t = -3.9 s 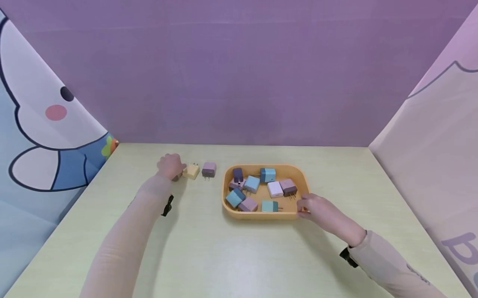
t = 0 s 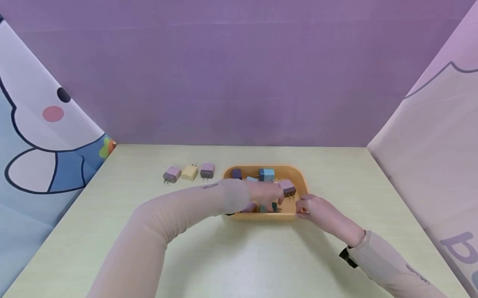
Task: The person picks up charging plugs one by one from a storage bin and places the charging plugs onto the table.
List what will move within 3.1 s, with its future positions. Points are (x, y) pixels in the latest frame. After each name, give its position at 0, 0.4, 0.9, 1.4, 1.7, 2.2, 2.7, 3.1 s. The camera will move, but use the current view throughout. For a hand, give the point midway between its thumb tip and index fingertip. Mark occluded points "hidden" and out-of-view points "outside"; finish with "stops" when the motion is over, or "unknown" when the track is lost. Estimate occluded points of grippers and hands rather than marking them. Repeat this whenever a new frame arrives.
mint green charging plug: (268, 208) (268, 208) (268, 208) (268, 205) (268, 200) (265, 195) (257, 187) (247, 179)
left hand: (276, 210) (273, 212) (271, 211) (269, 208) (271, 204) (268, 196) (260, 192) (251, 183)

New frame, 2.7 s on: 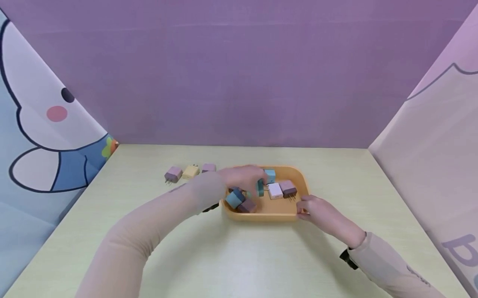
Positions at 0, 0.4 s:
mint green charging plug: (258, 188) (248, 180)
left hand: (261, 192) (252, 184)

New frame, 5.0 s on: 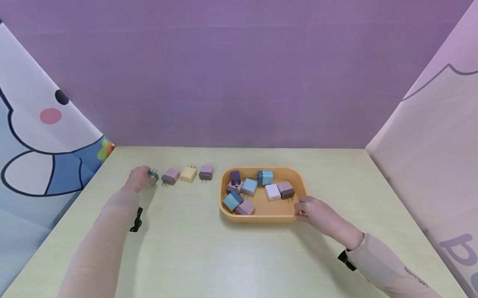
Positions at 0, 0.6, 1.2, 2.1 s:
left hand: (150, 175) (151, 176) (158, 165) (180, 161)

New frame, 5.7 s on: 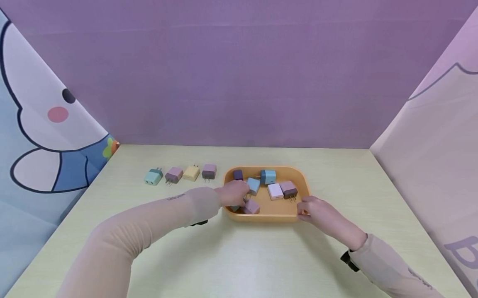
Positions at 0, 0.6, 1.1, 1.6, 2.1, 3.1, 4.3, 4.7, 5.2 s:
blue charging plug: (235, 206) (235, 206) (236, 201) (231, 192) (221, 184) (207, 186) (207, 193) stops
left hand: (244, 203) (247, 202) (248, 198) (240, 188) (229, 179) (214, 181) stops

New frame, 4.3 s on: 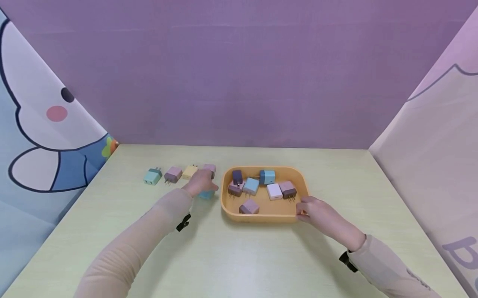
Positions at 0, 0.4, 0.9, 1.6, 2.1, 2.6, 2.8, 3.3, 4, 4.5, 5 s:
left hand: (213, 185) (214, 185) (214, 184) (212, 184) (211, 184) (214, 180) (216, 177) (224, 173) (237, 178) (248, 192) (254, 201)

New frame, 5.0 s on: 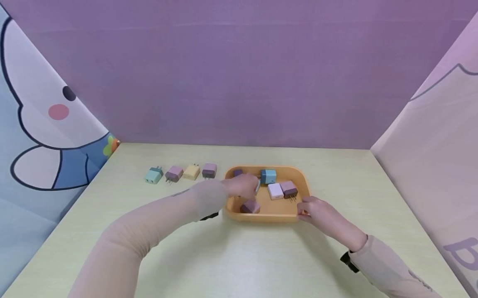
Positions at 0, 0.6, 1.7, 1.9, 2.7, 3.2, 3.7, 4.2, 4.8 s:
purple charging plug: (250, 207) (250, 207) (248, 209) (248, 209) (244, 202) (242, 196) (238, 190) (229, 179) (207, 178)
left hand: (255, 200) (255, 206) (257, 206) (257, 206) (254, 202) (250, 191) (247, 185) (231, 174) (211, 172)

